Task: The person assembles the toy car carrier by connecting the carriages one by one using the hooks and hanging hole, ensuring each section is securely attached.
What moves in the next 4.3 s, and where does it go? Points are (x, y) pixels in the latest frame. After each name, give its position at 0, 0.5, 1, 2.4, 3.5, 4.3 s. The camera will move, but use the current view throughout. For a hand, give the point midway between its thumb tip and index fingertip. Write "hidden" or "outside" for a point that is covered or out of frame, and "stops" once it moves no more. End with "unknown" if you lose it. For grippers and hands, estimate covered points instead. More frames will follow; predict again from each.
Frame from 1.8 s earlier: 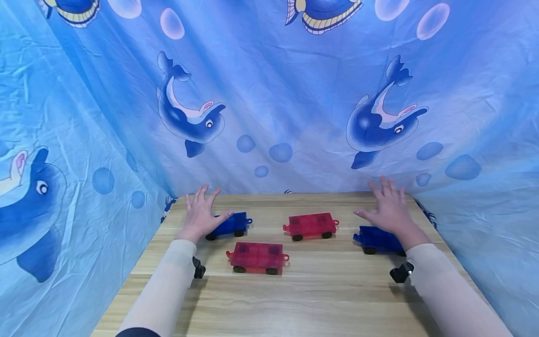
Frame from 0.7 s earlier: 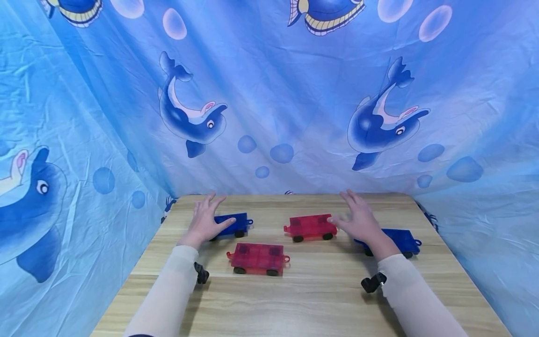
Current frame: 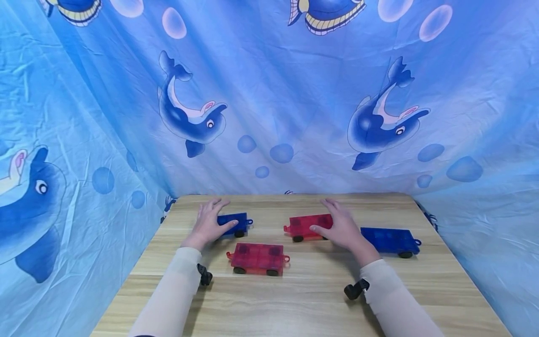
blue toy train carriage: (226, 225) (226, 225) (226, 225) (225, 225) (215, 228) (211, 230)
red toy train carriage: (258, 257) (258, 257) (258, 257) (257, 258) (259, 253) (262, 246)
left hand: (227, 212) (229, 214) (231, 216) (232, 225) (220, 226) (215, 229)
right hand: (312, 214) (296, 221) (283, 233) (265, 260) (267, 255) (269, 249)

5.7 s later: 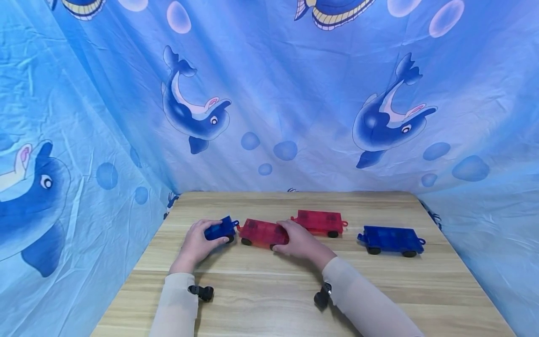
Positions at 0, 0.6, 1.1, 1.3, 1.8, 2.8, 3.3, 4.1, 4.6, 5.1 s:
left hand: (218, 231) (220, 233) (220, 234) (220, 236) (218, 236) (211, 237) (210, 236) (214, 223) (228, 215) (251, 220)
right hand: (270, 236) (269, 236) (269, 237) (270, 236) (271, 237) (294, 226) (310, 219) (316, 217) stops

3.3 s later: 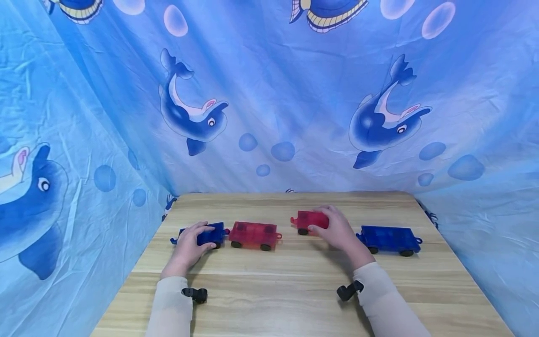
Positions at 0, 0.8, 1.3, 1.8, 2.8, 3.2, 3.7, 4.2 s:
left hand: (208, 238) (212, 224) (226, 216) (248, 221) (261, 237) (258, 236) (254, 233) (252, 231)

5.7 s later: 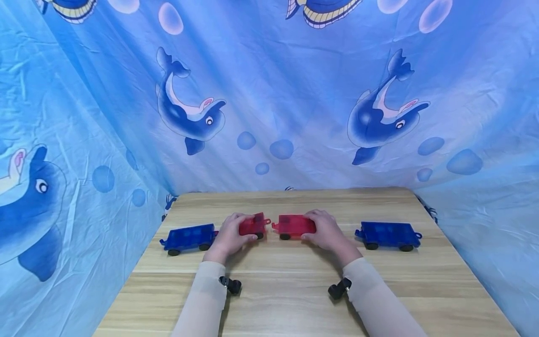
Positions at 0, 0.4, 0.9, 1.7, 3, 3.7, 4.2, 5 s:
right hand: (298, 227) (294, 228) (292, 229) (293, 229) (295, 229) (314, 222) (334, 214) (362, 213)

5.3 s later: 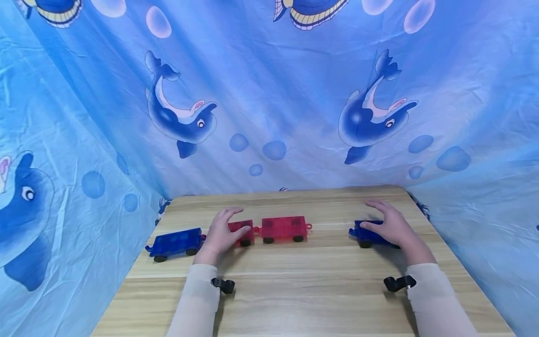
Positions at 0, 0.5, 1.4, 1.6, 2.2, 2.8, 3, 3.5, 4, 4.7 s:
blue toy train carriage: (382, 233) (382, 233) (382, 232) (381, 232) (381, 232) (379, 231) (375, 230) (366, 228) (362, 226) (352, 225)
left hand: (241, 220) (266, 219) (288, 227) (290, 228) (292, 230) (290, 231) stops
right hand: (361, 214) (363, 222) (364, 232) (363, 232) (362, 231) (360, 231) (356, 230) (348, 228) (343, 226) (333, 225)

